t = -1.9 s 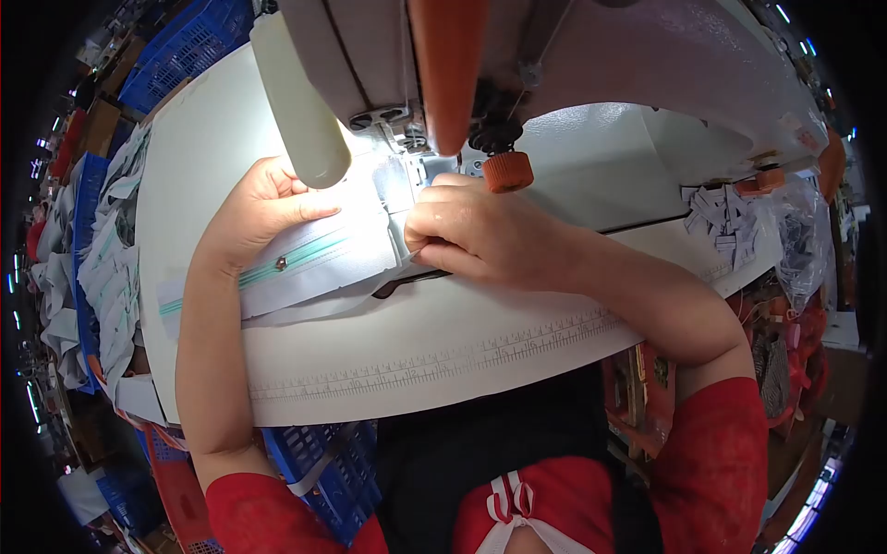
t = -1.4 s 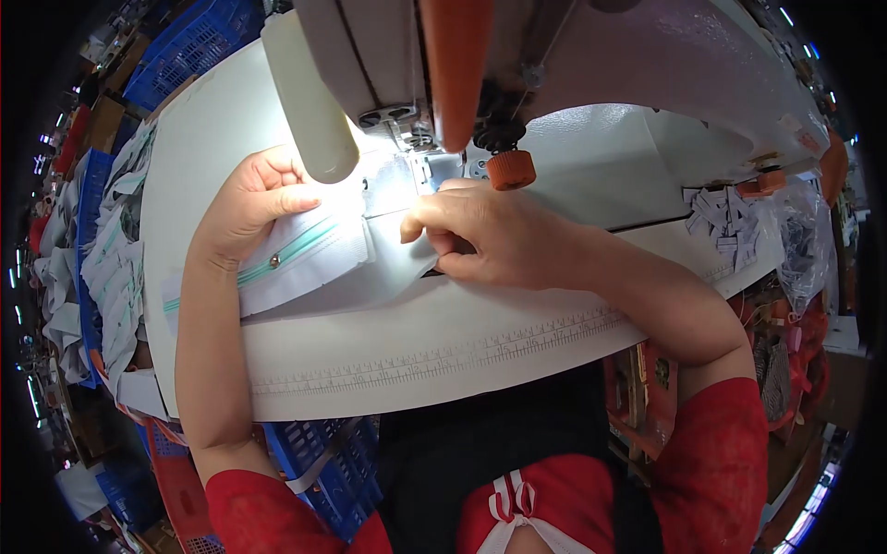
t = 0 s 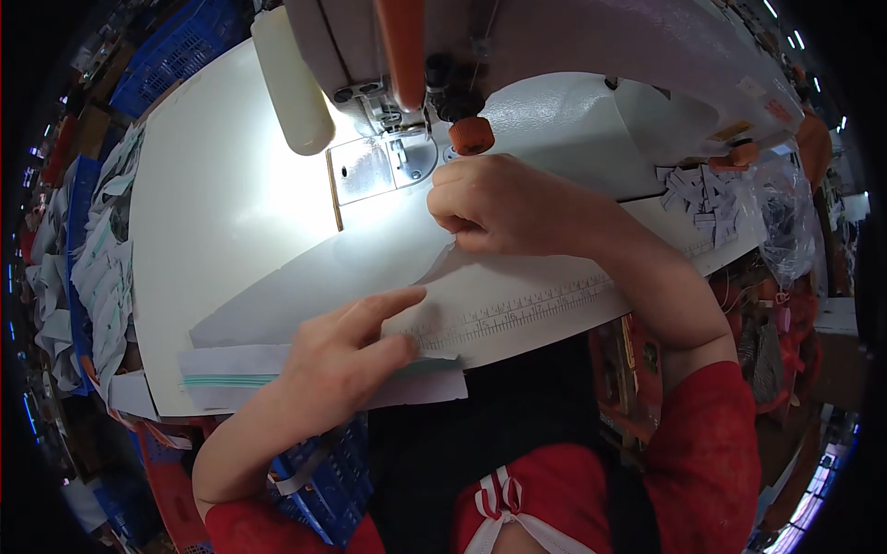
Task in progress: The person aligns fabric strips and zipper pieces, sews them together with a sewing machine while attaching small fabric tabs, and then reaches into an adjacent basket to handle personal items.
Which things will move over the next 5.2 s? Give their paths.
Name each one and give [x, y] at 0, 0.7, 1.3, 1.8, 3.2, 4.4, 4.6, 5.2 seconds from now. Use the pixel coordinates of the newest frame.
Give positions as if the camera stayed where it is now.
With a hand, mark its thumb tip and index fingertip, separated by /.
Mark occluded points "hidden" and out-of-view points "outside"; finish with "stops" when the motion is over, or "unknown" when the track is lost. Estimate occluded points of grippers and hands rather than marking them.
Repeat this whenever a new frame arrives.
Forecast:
grey strip with green zipper: [305, 379] [316, 366] [327, 361] [296, 337] [284, 278] [292, 250] [295, 244] [297, 243]
long grey fabric strip: [326, 278] [308, 285] [317, 281] [309, 249] [240, 254] hidden hidden hidden
long grey fabric strip: hidden [389, 237] [553, 241] [687, 339] hidden hidden hidden hidden
left hand: [405, 348]/[398, 351] [408, 328]/[404, 328] [404, 330]/[394, 331] [352, 305]/[343, 299] [333, 219]/[323, 218] [365, 207]/[352, 200] [365, 206]/[351, 201] [371, 202]/[355, 198]
right hand: [468, 228]/[479, 221] [464, 240]/[471, 227] [630, 271]/[627, 259] [688, 388]/[689, 381] [437, 234]/[416, 220] [447, 221]/[437, 216] unknown

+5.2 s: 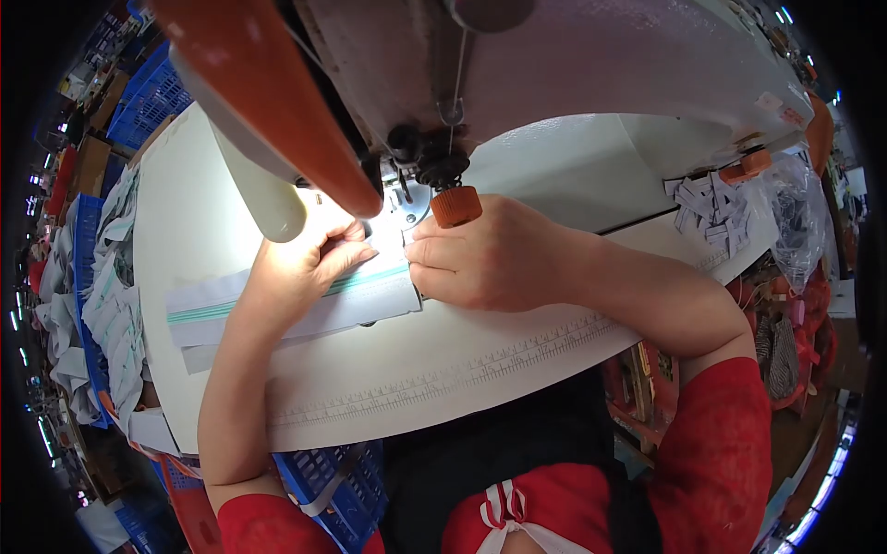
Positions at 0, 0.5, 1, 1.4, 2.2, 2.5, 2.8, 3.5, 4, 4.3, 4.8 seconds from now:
plain grey fabric strip: hidden hidden hidden hidden hidden [131, 443] [139, 437] [143, 422] [196, 376] [105, 372] [112, 477]
left hand: [368, 251]/[350, 247] [364, 252]/[345, 256] [360, 253]/[345, 256] [357, 253]/[343, 252] [339, 268]/[328, 229] [146, 375]/[135, 357] [172, 445]/[158, 430] [145, 408]/[143, 404] [302, 313]/[298, 299] [70, 384]/[68, 372] [130, 444]/[123, 428]
right hand: [438, 263]/[436, 268] [439, 269]/[438, 274] [444, 273]/[440, 276] [445, 273]/[435, 276] [423, 301]/[395, 272] [424, 303]/[392, 278] [425, 302]/[391, 277] [432, 296]/[398, 274] [451, 294]/[406, 265] [431, 303]/[395, 276] [431, 295]/[396, 278]

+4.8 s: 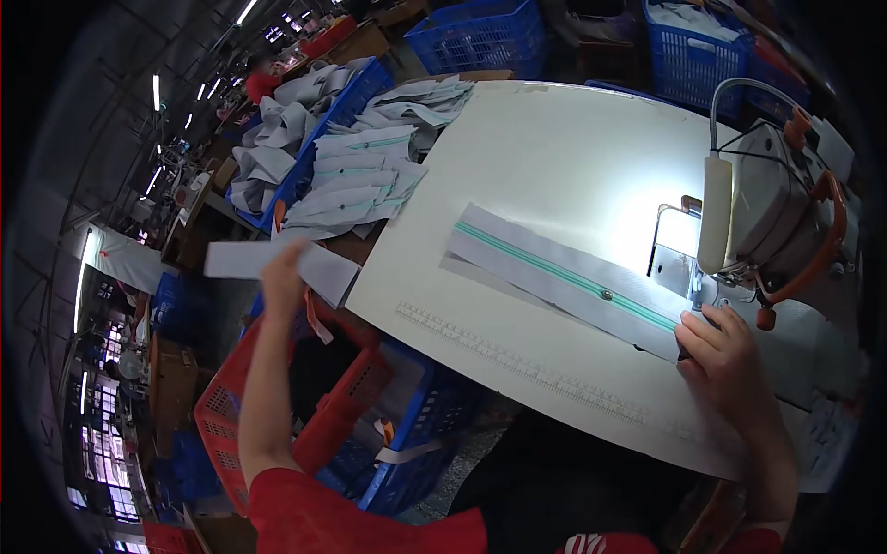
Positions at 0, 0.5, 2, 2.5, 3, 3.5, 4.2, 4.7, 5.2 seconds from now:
plain grey fabric strip: [326, 271] [325, 265] [443, 223] [624, 287] [620, 286] [574, 246] [493, 176] [388, 174] [236, 290]
left hand: [297, 257]/[302, 242] [336, 285]/[338, 270] [449, 223]/[458, 200] [660, 338]/[682, 320] [662, 338]/[684, 321] [613, 272]/[623, 258] [453, 142]/[462, 123] [316, 126]/[324, 114] [168, 267]/[179, 263]
right hand: [686, 358]/[682, 333] [686, 359]/[681, 332] [687, 361]/[684, 327] [694, 348]/[697, 348] [693, 351]/[697, 343] [685, 362]/[688, 332] stops

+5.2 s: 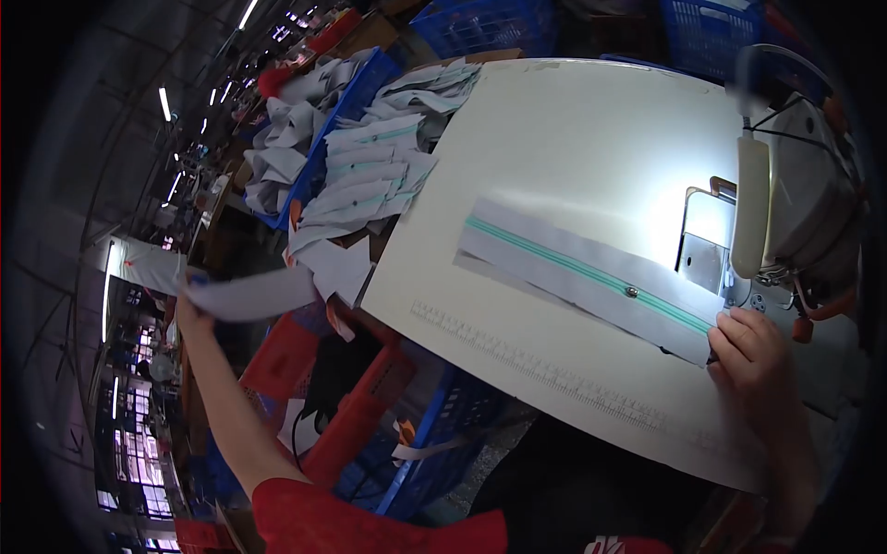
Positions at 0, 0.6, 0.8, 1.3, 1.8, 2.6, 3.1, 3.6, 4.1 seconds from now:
plain grey fabric strip: [335, 267] [335, 267] [338, 261] [312, 220] [545, 162] [648, 291] stops
left hand: [184, 279]/[195, 273] [338, 282]/[340, 257] [346, 280]/[350, 255] [286, 203]/[295, 192] [512, 157]/[513, 129] [691, 342]/[715, 325] [683, 344]/[710, 324] stops

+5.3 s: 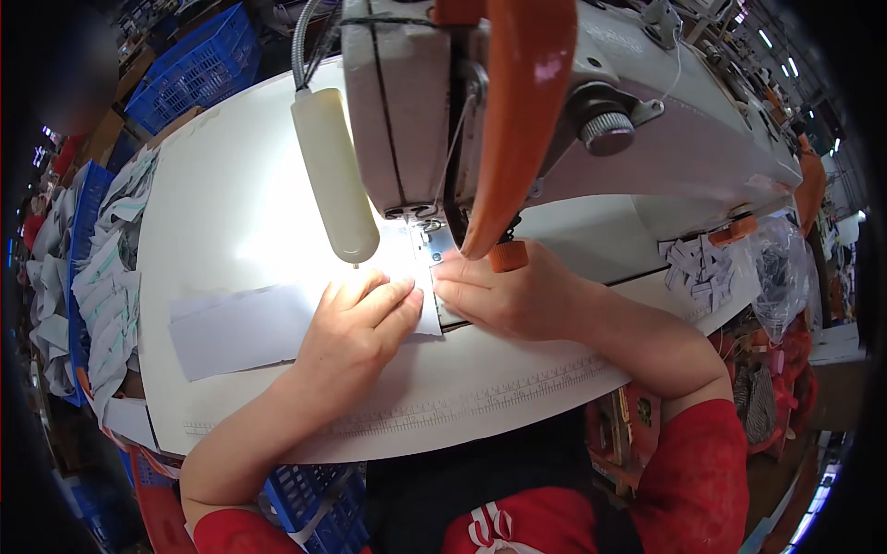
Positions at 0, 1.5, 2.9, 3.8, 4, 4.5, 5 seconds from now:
plain grey fabric strip: [302, 320] [300, 304] [301, 300] [306, 291] [302, 294] stops
small fabric tab: hidden hidden hidden hidden [693, 266] [485, 325] [425, 296]
left hand: [405, 326]/[417, 296] [403, 304]/[417, 272] [400, 294]/[418, 267] [390, 292]/[410, 255] [386, 294]/[406, 255] [476, 328]/[481, 313] [416, 302]/[417, 291]
right hand: [457, 296]/[443, 287] [458, 264]/[452, 256] [490, 232]/[497, 221] [698, 277]/[698, 265] [697, 271]/[696, 257] [511, 346]/[505, 328] [444, 304]/[441, 304]

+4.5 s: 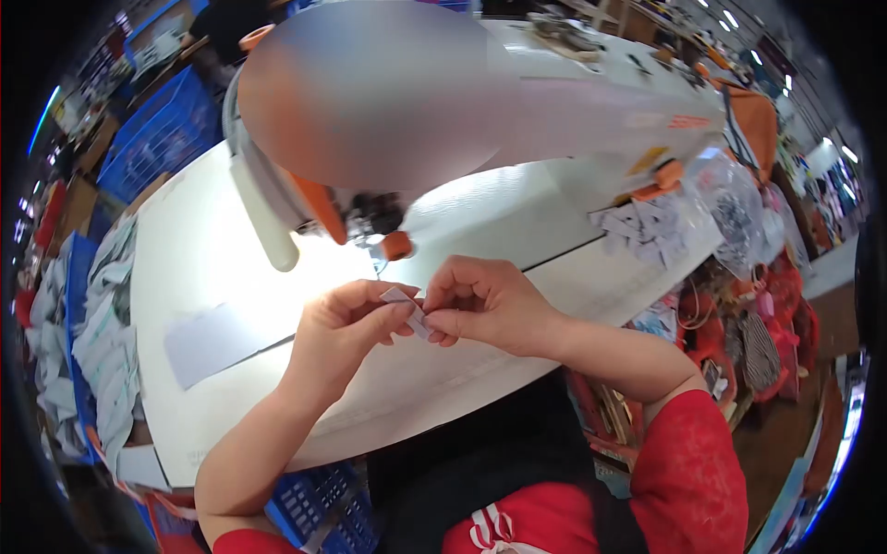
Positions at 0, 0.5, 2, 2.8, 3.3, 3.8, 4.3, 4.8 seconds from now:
small fabric tab: [410, 312] [361, 299] [378, 263] [361, 268] stops
left hand: [402, 315]/[406, 303] [354, 305]/[356, 296] [343, 303]/[339, 276] [342, 285]/[349, 278] [341, 286]/[349, 272] [342, 284]/[347, 277] [340, 285]/[346, 280] [349, 285]/[348, 284]
right hand: [439, 327]/[427, 311] [378, 303]/[375, 302] [412, 256]/[406, 255] [387, 274]/[396, 273] [394, 276]/[406, 276] [393, 273]/[406, 280] [393, 268]/[407, 275] unknown

